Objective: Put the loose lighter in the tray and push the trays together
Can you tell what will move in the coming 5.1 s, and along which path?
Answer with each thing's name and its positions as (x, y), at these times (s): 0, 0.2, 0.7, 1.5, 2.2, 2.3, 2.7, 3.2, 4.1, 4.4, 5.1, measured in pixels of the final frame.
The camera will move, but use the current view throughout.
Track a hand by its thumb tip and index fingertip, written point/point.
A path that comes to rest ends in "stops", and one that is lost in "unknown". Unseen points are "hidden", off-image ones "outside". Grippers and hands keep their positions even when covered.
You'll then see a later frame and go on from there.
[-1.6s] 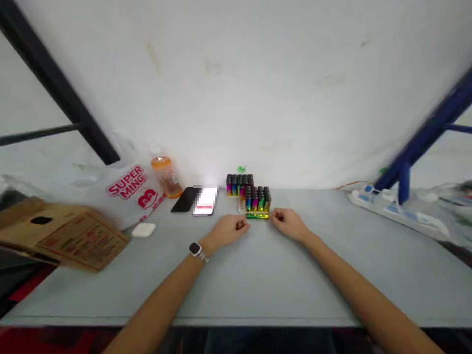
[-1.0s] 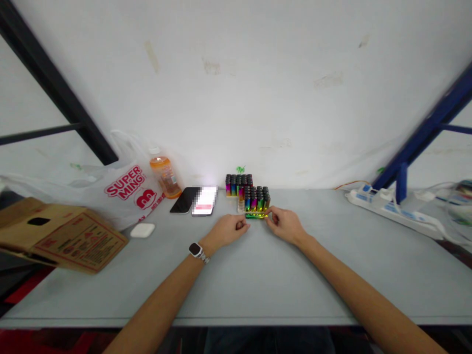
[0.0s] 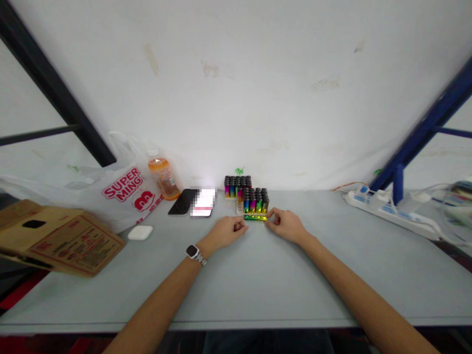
left hand: (248, 228)/(241, 233) (248, 227)/(241, 233) (248, 227)/(241, 233) (248, 228)/(241, 233) (248, 228)/(241, 233) (247, 227)/(242, 232) (247, 218)/(240, 212) (249, 210)/(245, 213) (256, 220)/(258, 217) stops
right hand: (268, 223)/(269, 220) (268, 223)/(268, 219) (266, 223)/(265, 218) (267, 222)/(266, 218) (266, 224)/(264, 220) (266, 227)/(265, 223) (261, 225)/(263, 226) (253, 227)/(260, 231) (256, 209)/(255, 227) (256, 210)/(254, 225) (255, 210)/(253, 229)

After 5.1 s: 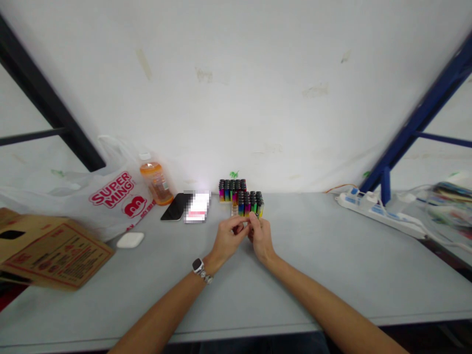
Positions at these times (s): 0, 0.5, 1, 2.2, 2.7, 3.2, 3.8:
green and yellow lighter: (249, 221) (248, 223) (248, 223) (233, 202) (235, 203) (234, 203) hidden
left hand: (253, 224)/(253, 224) (253, 225)/(253, 223) (251, 225)/(252, 224) (234, 200)/(233, 195) (236, 199)/(237, 194) (236, 200)/(235, 195) (244, 220)/(249, 194)
right hand: (250, 214)/(249, 233) (251, 215)/(249, 228) (250, 214)/(249, 229) (249, 218)/(246, 236) (248, 219)/(245, 238) (247, 220)/(245, 239) (249, 210)/(251, 194)

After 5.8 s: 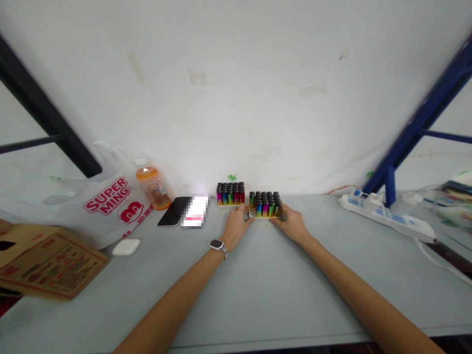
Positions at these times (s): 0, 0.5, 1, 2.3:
tray of rainbow lighters: (265, 206) (260, 197) (260, 194) (268, 194)
left hand: (253, 219)/(251, 209) (244, 209)/(244, 208) (229, 207)/(220, 200) (241, 209)/(231, 193)
right hand: (272, 218)/(274, 210) (266, 208)/(270, 199) (263, 205)/(270, 195) (271, 207)/(283, 191)

